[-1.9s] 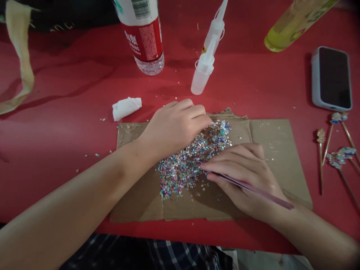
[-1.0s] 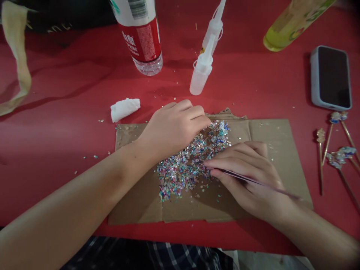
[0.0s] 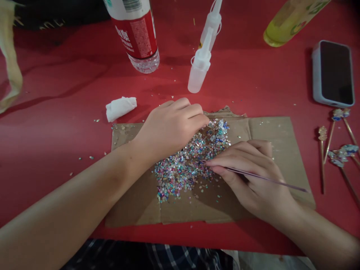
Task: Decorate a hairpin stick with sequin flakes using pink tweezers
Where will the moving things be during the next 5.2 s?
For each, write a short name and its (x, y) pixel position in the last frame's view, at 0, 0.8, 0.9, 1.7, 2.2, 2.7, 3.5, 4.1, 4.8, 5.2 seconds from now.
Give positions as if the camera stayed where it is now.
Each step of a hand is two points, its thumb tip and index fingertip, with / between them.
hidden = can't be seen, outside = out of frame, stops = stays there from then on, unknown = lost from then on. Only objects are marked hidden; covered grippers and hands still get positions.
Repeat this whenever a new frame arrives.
pink tweezers: (253, 175) (260, 180) (253, 178) (247, 178) (244, 178) (249, 181) (247, 173) (259, 175) (293, 148) (284, 146)
right hand: (215, 164)/(209, 169) (217, 164)/(208, 165) (216, 166)/(207, 166) (212, 162)/(205, 159) (212, 163)/(204, 160) (214, 166)/(205, 165) (209, 162)/(202, 166) (216, 161)/(207, 164) (248, 135)/(235, 135) (247, 134)/(235, 137)

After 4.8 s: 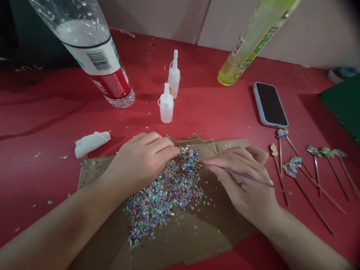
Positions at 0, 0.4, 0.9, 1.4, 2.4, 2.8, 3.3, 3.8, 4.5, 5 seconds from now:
pink tweezers: (246, 175) (240, 173) (241, 179) (245, 180) (246, 178) (251, 178) (286, 143) (230, 157) (223, 162) (245, 155)
sequin-decorated hairpin stick: (188, 156) (189, 156) (189, 156) (189, 156) (189, 155) (189, 155) (188, 153) (190, 157) (193, 168) (195, 168)
left hand: (171, 155)/(178, 153) (171, 155)/(178, 154) (172, 155)/(177, 153) (172, 155)/(178, 153) (172, 155)/(178, 153) (172, 155)/(178, 153) (171, 152)/(177, 150) (173, 158)/(180, 157) (178, 165)/(186, 166) (177, 164)/(184, 164)
right hand: (212, 164)/(202, 165) (212, 163)/(204, 166) (211, 164)/(204, 165) (212, 165)/(206, 165) (214, 164)/(207, 165) (216, 164)/(210, 164) (255, 133)/(249, 131) (216, 155)/(212, 152) (205, 164)/(207, 160) (226, 148)/(225, 147)

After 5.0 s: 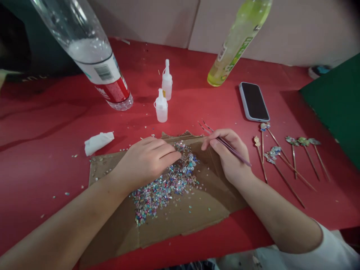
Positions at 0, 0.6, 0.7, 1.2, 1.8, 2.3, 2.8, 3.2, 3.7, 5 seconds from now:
pink tweezers: (226, 145) (235, 138) (236, 134) (240, 134) (249, 133) (217, 156) (216, 158) (244, 135) (242, 131) (243, 177)
sequin-decorated hairpin stick: (188, 158) (170, 132) (170, 133) (173, 135) (184, 147) (186, 154) (186, 156) (187, 157) (189, 158) (188, 175)
left hand: (173, 156)/(179, 156) (167, 142)/(168, 141) (167, 143)/(168, 143) (170, 146)/(170, 145) (174, 152)/(178, 153) (175, 156)/(179, 158) (176, 157)/(179, 159) (174, 157)/(183, 158) (173, 156)/(187, 159) (188, 203)/(188, 192)
right hand: (212, 140)/(211, 139) (221, 131)/(219, 131) (221, 131)/(217, 128) (224, 128)/(215, 125) (230, 128)/(228, 127) (207, 148)/(205, 153) (205, 151)/(202, 158) (231, 131)/(231, 130) (232, 124)/(222, 122) (235, 177)/(224, 164)

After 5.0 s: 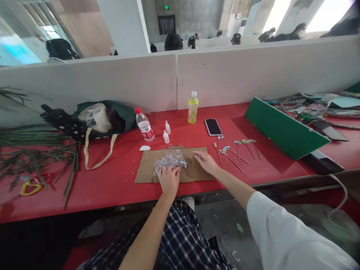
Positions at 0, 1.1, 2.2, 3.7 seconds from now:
pink tweezers: (199, 156) (203, 158) (171, 159) (203, 167)
sequin-decorated hairpin stick: (182, 165) (178, 172) stops
folded white tissue: (145, 149) (146, 148) (150, 165) (119, 191)
left hand: (179, 170)/(179, 168) (146, 149)/(147, 148) (152, 164)/(152, 165) (123, 192)/(122, 189)
right hand: (194, 156)/(191, 153) (203, 158)/(201, 155) (166, 162)/(163, 163) (199, 168)/(195, 165)

